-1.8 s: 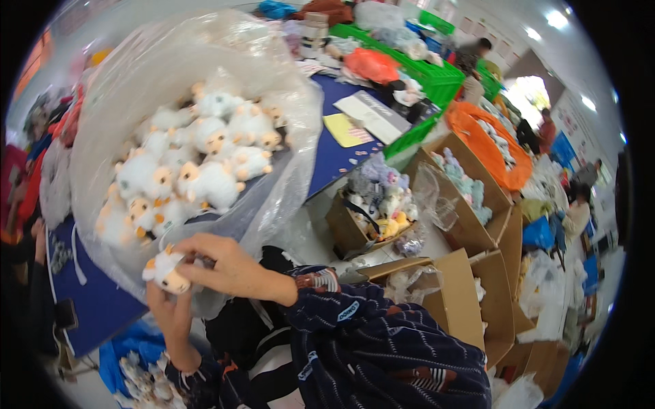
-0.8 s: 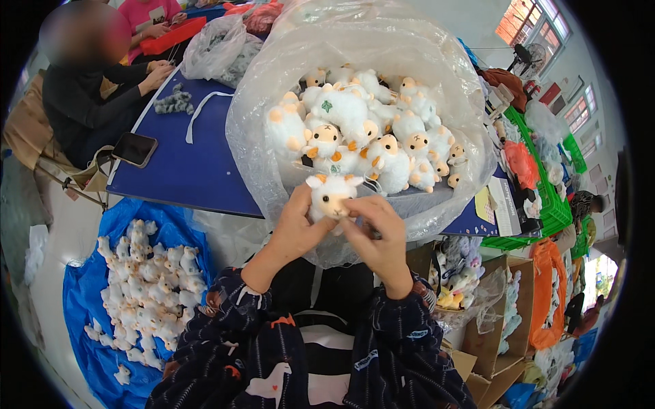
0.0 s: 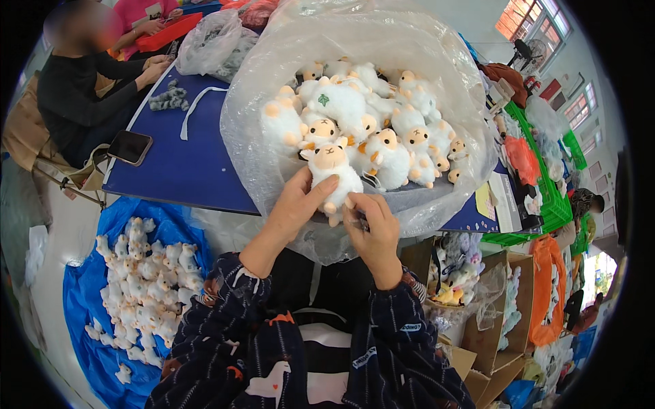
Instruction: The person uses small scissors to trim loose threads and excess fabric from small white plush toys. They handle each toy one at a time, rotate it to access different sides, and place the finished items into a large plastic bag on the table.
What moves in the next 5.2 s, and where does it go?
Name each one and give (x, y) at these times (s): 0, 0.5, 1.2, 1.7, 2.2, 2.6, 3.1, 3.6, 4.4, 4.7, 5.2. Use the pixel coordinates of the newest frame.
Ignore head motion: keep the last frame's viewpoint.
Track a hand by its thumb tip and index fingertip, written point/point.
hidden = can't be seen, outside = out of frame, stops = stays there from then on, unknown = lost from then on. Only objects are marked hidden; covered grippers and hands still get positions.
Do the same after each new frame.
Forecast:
small metal thread scissors: (361, 221) (355, 232) (346, 215) (344, 215) (357, 226) (359, 222) (380, 233) (372, 239) (376, 221) (363, 215) (410, 173)
white plush sheep: (334, 180) (330, 178) (331, 184) (331, 182) (333, 182) (332, 180) (326, 185) (328, 181) (324, 219) (230, 220) hidden
left hand: (333, 180)/(333, 169) (330, 176)/(330, 165) (327, 172)/(331, 168) (328, 171)/(332, 166) (333, 179)/(332, 167) (334, 186)/(329, 166) (315, 175)/(323, 166) (313, 177)/(325, 167) (317, 233)/(317, 198) (209, 238)/(203, 190) (224, 228)/(236, 187)
right hand: (345, 213)/(352, 195) (339, 221)/(345, 214) (350, 225)/(354, 203) (345, 223)/(352, 206) (342, 225)/(354, 204) (349, 221)/(358, 208) (357, 225)/(363, 211) (347, 226)/(358, 218) (363, 218)/(354, 208) (345, 208)/(349, 194) (396, 161)/(402, 158)

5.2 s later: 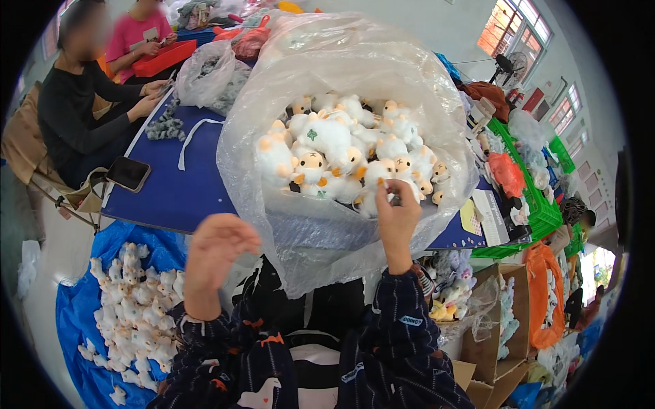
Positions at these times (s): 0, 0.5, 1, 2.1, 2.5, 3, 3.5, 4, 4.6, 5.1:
small metal thread scissors: (394, 198) (365, 245) (354, 219) (355, 216) (363, 209) (357, 240) (355, 224) (343, 259) (362, 257) (350, 248)
white plush sheep: (381, 184) (343, 207) (320, 237) (315, 233) (321, 231) (311, 216) (312, 221) (325, 216) (329, 221) (329, 221)
left hand: (223, 255)/(234, 216) (338, 241)/(327, 204) (319, 259)/(329, 205) (319, 243)/(309, 217) (318, 245)/(305, 207) (314, 243)/(304, 211) (313, 232)/(310, 203) (324, 233)/(320, 202) (322, 230)/(328, 208) (320, 230)/(328, 209)
right hand: (380, 188)/(386, 184) (340, 234)/(345, 234) (339, 223)/(336, 220) (337, 215)/(333, 218) (348, 210)/(341, 213) (337, 232)/(341, 215) (328, 233)/(330, 222) (324, 257)/(330, 247) (335, 259)/(339, 256) (350, 255)/(355, 236)

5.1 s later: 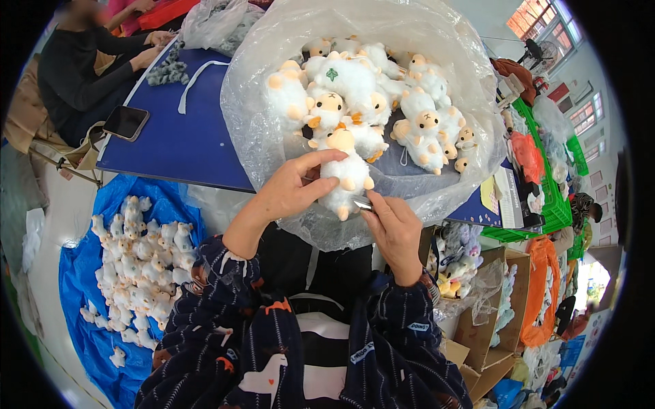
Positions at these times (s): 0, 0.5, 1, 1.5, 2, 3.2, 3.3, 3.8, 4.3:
small metal thread scissors: (364, 207) (357, 200) (346, 225) (362, 223) (387, 199) (399, 198) (398, 195) (394, 182) (367, 219)
white plush sheep: (344, 174) (343, 173) (344, 170) (329, 168) (107, 205) hidden hidden hidden hidden
white plush sheep: (352, 84) (352, 84) (352, 84) (352, 84) (352, 84) (344, 188) (345, 200) (340, 190) (336, 173)
left hand: (333, 183)/(344, 160) (333, 182)/(344, 159) (334, 188)/(341, 157) (323, 189)/(310, 146) (105, 251)/(96, 184) (334, 217)/(341, 171) (332, 225)/(342, 181) (341, 206)/(339, 175) (332, 171)/(336, 157)
right hand: (364, 214)/(372, 194) (358, 209)/(365, 191) (330, 231)/(334, 220) (345, 219)/(358, 198) (351, 188)/(355, 172) (370, 195)/(372, 188) (371, 193)/(371, 188) (373, 183)/(367, 180) (345, 214)/(353, 199)

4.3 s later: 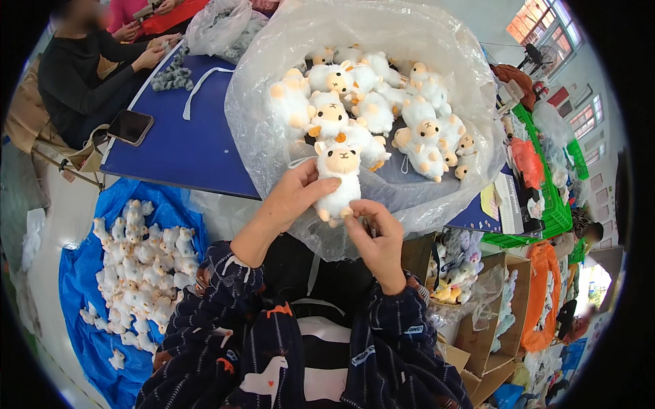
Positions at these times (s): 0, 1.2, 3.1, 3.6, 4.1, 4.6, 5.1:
small metal thread scissors: (368, 226) (356, 212) (362, 226) (364, 139) (419, 150) (436, 151) (426, 154)
white plush sheep: (338, 181) (322, 182) (316, 183) (64, 254) hidden hidden hidden
white plush sheep: (361, 145) (361, 145) (361, 145) (361, 145) (365, 118) (395, 108) (396, 106)
left hand: (335, 179)/(338, 165) (313, 159)/(326, 159) (302, 188)/(311, 164) (99, 214)/(95, 197) (342, 196)/(344, 162) (365, 166)/(359, 151) (331, 136)/(342, 136)
right hand: (347, 221)/(354, 206) (356, 219)/(362, 196) (340, 217)/(352, 206) (351, 136)/(360, 124) (397, 146)/(392, 149) (417, 145)/(411, 145) (410, 144)/(407, 145)

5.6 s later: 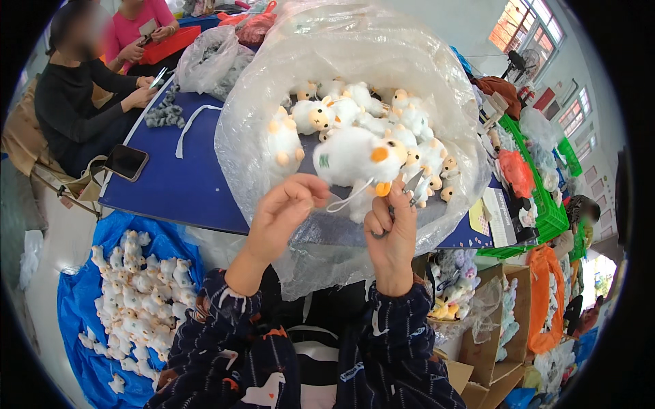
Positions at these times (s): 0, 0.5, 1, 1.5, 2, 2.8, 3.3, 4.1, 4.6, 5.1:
small metal thread scissors: (402, 192) (383, 241) (362, 222) (371, 238) (358, 238) (341, 221) (354, 249) (341, 258) (330, 250) (352, 261)
white plush sheep: (358, 158) (301, 209) (321, 229) (324, 227) (326, 241) (325, 218) (319, 212) (319, 206) stops
white plush sheep: (362, 204) (365, 206) (322, 166) stops
left hand: (313, 208)/(319, 198) (311, 216)/(311, 189) (318, 241)/(323, 216) (324, 238)/(325, 217) (326, 254)/(332, 225) (326, 230)/(332, 210) (313, 209)/(323, 200) (313, 196)/(320, 189) stops
right hand: (396, 186)/(390, 190) (361, 234)/(372, 220) (344, 217)/(344, 199) (349, 232)/(355, 216) (351, 244)/(337, 222) (346, 230)/(350, 209) (337, 250)/(349, 224) (316, 263)/(323, 242) (332, 262)/(337, 240) (334, 259)/(343, 247)

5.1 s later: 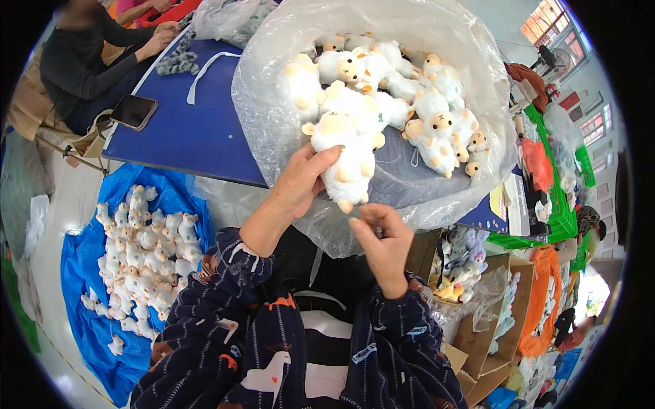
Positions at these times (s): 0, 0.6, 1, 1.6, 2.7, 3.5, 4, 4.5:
small metal thread scissors: (372, 225) (379, 215) (386, 207) (368, 226) (370, 208) (391, 220) (354, 230) (370, 180)
white plush sheep: (343, 161) (337, 167) (334, 174) (348, 168) (350, 171) (316, 179) (320, 180) (321, 200)
left hand: (335, 146)/(341, 141) (316, 154)/(337, 149) (316, 155)/(333, 153) (346, 158)/(344, 154) (348, 157)/(344, 156) (318, 183)/(325, 160) (320, 180)/(322, 164) (320, 202)/(322, 174)
right hand: (354, 221)/(364, 209) (359, 211)/(364, 206) (361, 215)/(361, 208) (355, 211)/(365, 203) (367, 216)/(382, 196) (362, 213)/(374, 204) (333, 228)/(343, 218) (342, 182)/(346, 172)

